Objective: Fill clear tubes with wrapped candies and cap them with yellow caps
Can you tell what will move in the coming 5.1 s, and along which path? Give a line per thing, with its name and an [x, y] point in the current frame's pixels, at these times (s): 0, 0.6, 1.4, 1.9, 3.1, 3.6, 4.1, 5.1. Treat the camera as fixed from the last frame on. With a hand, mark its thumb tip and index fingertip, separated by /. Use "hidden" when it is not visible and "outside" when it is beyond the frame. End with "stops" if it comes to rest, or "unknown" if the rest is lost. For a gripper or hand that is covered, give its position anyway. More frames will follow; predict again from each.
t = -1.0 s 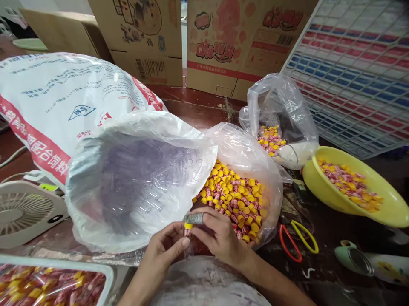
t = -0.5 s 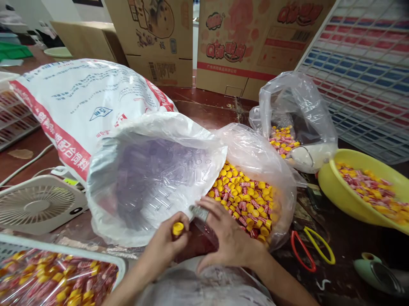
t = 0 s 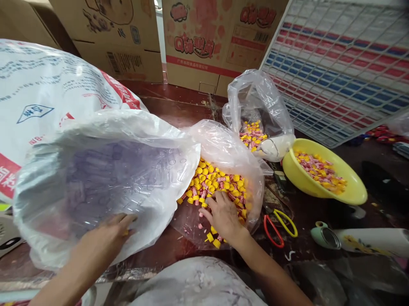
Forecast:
clear tube with yellow cap: [157, 241] [165, 243] [135, 220] [137, 245] hidden hidden hidden hidden
yellow cap with pink candy: hidden [193, 214] [144, 210] [149, 231] hidden hidden hidden hidden
right hand: [203, 209]/[208, 207] [190, 215]/[193, 210] [192, 214]/[192, 202] [191, 212]/[190, 213] [194, 217]/[196, 209] [185, 228]/[180, 224] [167, 248]/[161, 233] [193, 219]/[191, 218]

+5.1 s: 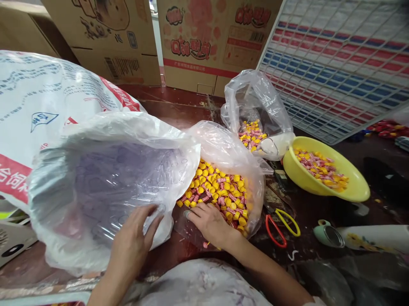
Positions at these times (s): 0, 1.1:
left hand: [159, 216]/[157, 209] [183, 239]/[183, 231]
right hand: [194, 221]/[192, 220] [198, 204]/[201, 211]

